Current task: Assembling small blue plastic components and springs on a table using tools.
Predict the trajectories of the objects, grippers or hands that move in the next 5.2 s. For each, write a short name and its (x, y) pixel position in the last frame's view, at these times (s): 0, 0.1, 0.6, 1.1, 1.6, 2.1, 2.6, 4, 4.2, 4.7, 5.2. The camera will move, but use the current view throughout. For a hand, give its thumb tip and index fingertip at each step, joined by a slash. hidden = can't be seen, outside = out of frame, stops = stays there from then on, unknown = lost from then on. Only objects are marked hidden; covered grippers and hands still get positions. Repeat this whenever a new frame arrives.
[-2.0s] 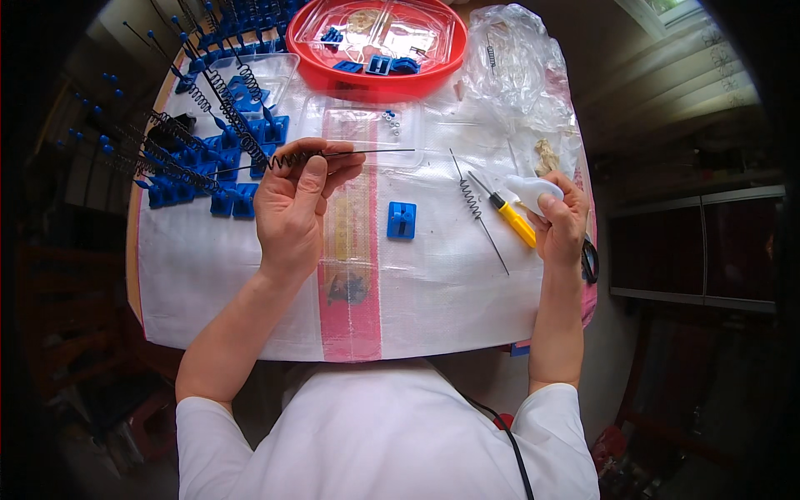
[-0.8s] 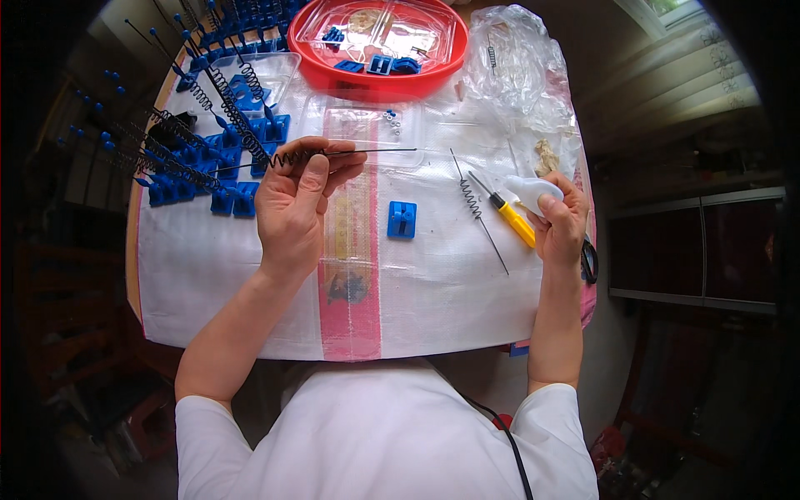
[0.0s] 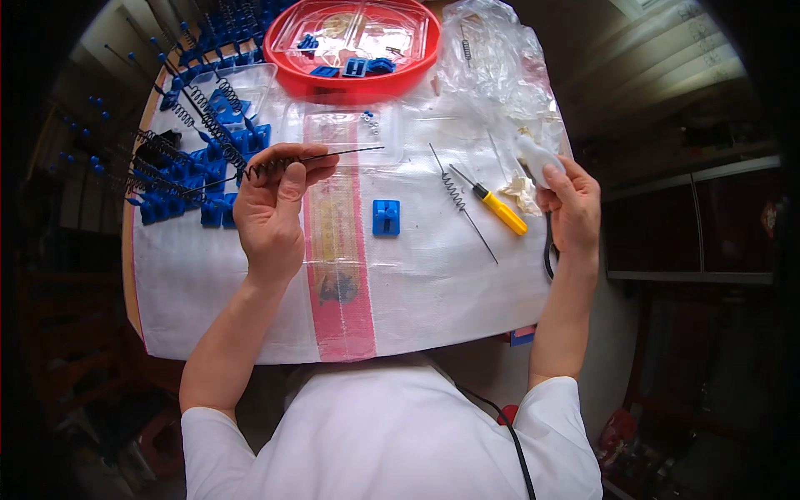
black coiled wire rod: (275, 165) (274, 169) (282, 172) (281, 172) (278, 172) (279, 175) (279, 172) (258, 166) (253, 166) (271, 57) (316, 51)
small white glue bottle: (539, 161) (563, 177) (596, 256) (600, 262) (535, 170) (460, 129) (461, 135) stops
left hand: (297, 166)/(305, 148) (299, 169)/(306, 150) (305, 173)/(312, 154) (305, 173)/(312, 154) (301, 174)/(309, 153) (307, 175)/(312, 156) (307, 173)/(311, 154) (292, 166)/(292, 145) (286, 165)/(288, 146) (302, 83)/(311, 48) unknown
right hand: (548, 166)/(539, 157) (570, 183)/(562, 171) (602, 256)/(595, 249) (603, 266)/(600, 254) (532, 180)/(522, 163) (459, 138)/(465, 128) (481, 142)/(487, 126) (379, 115)/(381, 114) (377, 109)/(386, 108) (395, 125)/(390, 118) (406, 111)/(377, 106)

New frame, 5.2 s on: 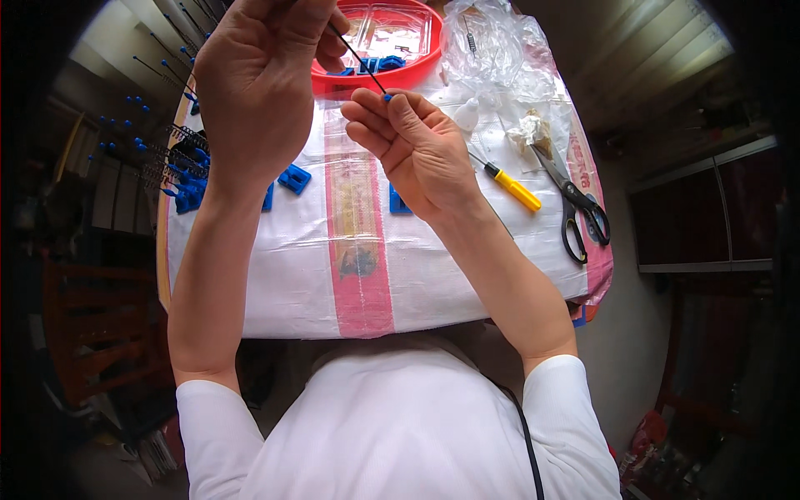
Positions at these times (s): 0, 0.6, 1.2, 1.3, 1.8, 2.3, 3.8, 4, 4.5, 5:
black coiled wire rod: (316, 43) (361, 37) (368, 38) (368, 38) (367, 38) (364, 37) (373, 48) stops

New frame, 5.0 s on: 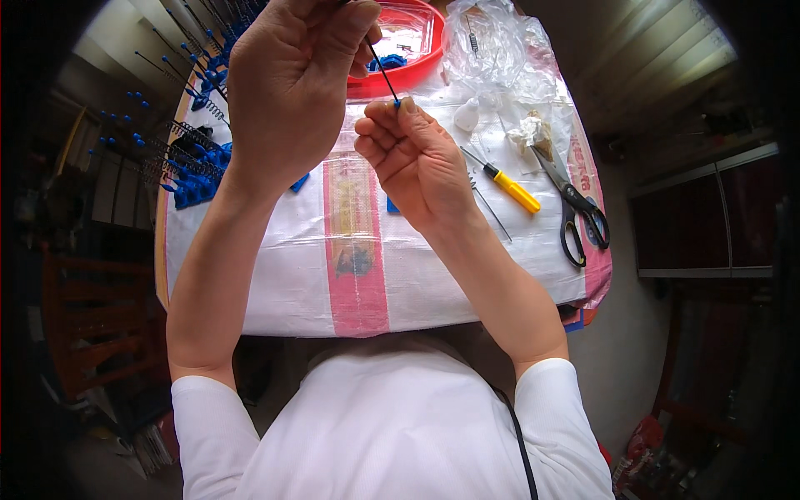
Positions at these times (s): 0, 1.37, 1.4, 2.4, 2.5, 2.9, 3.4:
black coiled wire rod: (369, 43) (366, 18) (366, 19) (348, 122) (349, 124) (359, 136) (362, 137)
tiny blue tip cap: (398, 104) (401, 107) (401, 107) (364, 179) stops
left hand: (368, 4)/outside (381, 29)/(381, 31) (380, 30)/(380, 32) (364, 145)/(361, 138) (363, 146)/(361, 139) (369, 155)/(367, 146) (370, 157)/(367, 146)
right hand: (421, 98)/(388, 103) (416, 102)/(396, 106) (416, 102)/(396, 106) (434, 116)/(432, 113) (420, 129)/(422, 124) (415, 145)/(418, 136) (414, 148)/(418, 140)

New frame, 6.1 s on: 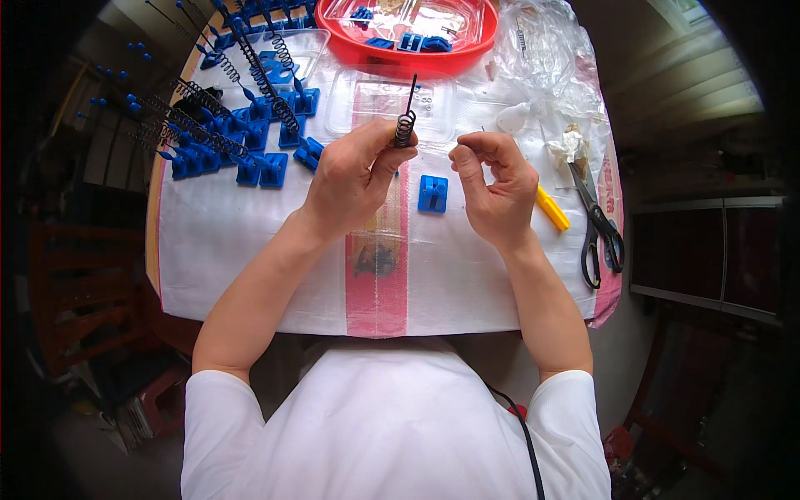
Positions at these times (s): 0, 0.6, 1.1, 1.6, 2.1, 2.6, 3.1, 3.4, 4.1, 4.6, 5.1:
crumpled white tissue: (566, 147) (566, 147) (569, 144) (428, 150) (416, 157) (413, 163) (414, 160) (415, 159) (420, 154) (421, 147) (408, 175)

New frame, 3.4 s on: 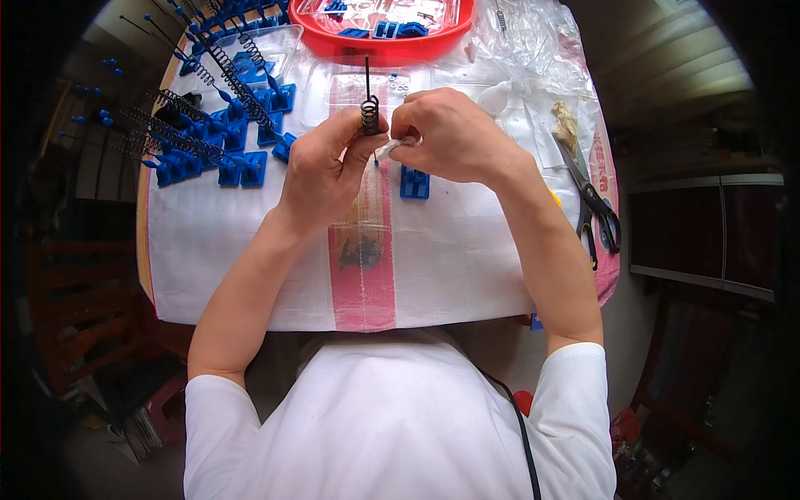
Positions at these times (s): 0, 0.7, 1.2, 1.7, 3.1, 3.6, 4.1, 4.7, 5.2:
black coiled wire rod: (370, 116) (370, 117) (367, 116) (369, 116) (361, 117) (332, 116) (316, 146) (307, 146) (351, 208)
tiny blue tip cap: (376, 162) (377, 163) (376, 163) hidden (380, 162) (391, 150) (412, 156) (458, 197) (462, 224)
crumpled white tissue: (395, 146) (399, 141) (399, 134) (388, 163) (526, 130) (556, 153) stops
left hand: (380, 138)/(380, 123) (380, 137)/(379, 123) (381, 137)/(381, 122) (378, 137)/(382, 126) (375, 137)/(374, 132) (361, 131)/(363, 125) (361, 149)/(366, 139) (326, 155)/(349, 133) (369, 216)/(379, 199)
right hand: (402, 149)/(408, 138) (408, 141)/(414, 128) (395, 135)/(397, 122) (371, 146)/(383, 130) (541, 128)/(541, 120) (557, 131)/(566, 119) (443, 175)/(451, 158) (439, 229)/(495, 135) (394, 222)/(398, 213)

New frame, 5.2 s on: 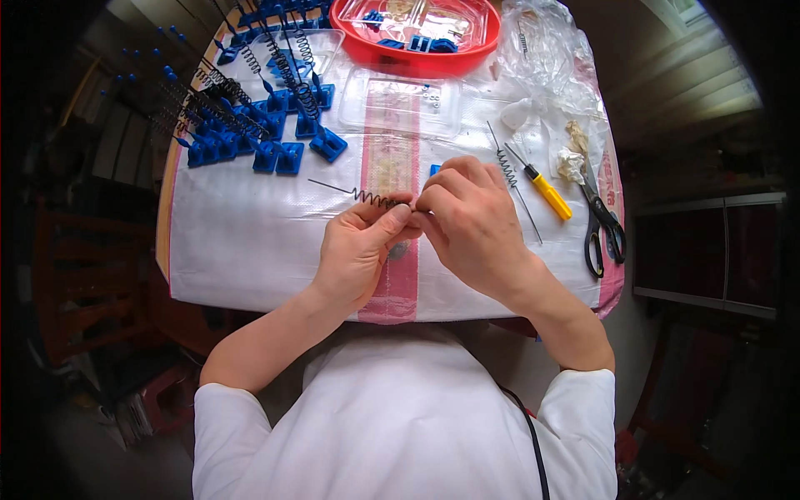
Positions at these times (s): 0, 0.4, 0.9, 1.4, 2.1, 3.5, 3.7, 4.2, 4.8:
black coiled wire rod: (384, 201) (416, 242) (416, 235) (416, 235) (416, 235) (416, 235) (416, 235) hidden hidden
tiny blue tip cap: (493, 210) (492, 227) (491, 244) (491, 244) (491, 244) hidden hidden hidden hidden
coiled antenna on blue base: (301, 94) (301, 94) (299, 39) (324, 35) (405, 124) (468, 168) (474, 171) (467, 161) (472, 163)
left hand: (400, 209)/(410, 195) (327, 254)/(332, 215) (305, 40)/(289, 22) (332, 56)/(325, 39) (395, 135)/(400, 132) (392, 200)/(394, 191) (403, 207)/(400, 196) (407, 201)/(415, 218) (416, 206)/(417, 213)
right hand: (423, 216)/(429, 207) (451, 248)/(456, 244) (383, 56)/(398, 46) outside (509, 64)/(500, 51) (430, 189)/(417, 171) (433, 195)/(421, 181) (436, 193)/(422, 191) (437, 194)/(424, 191)

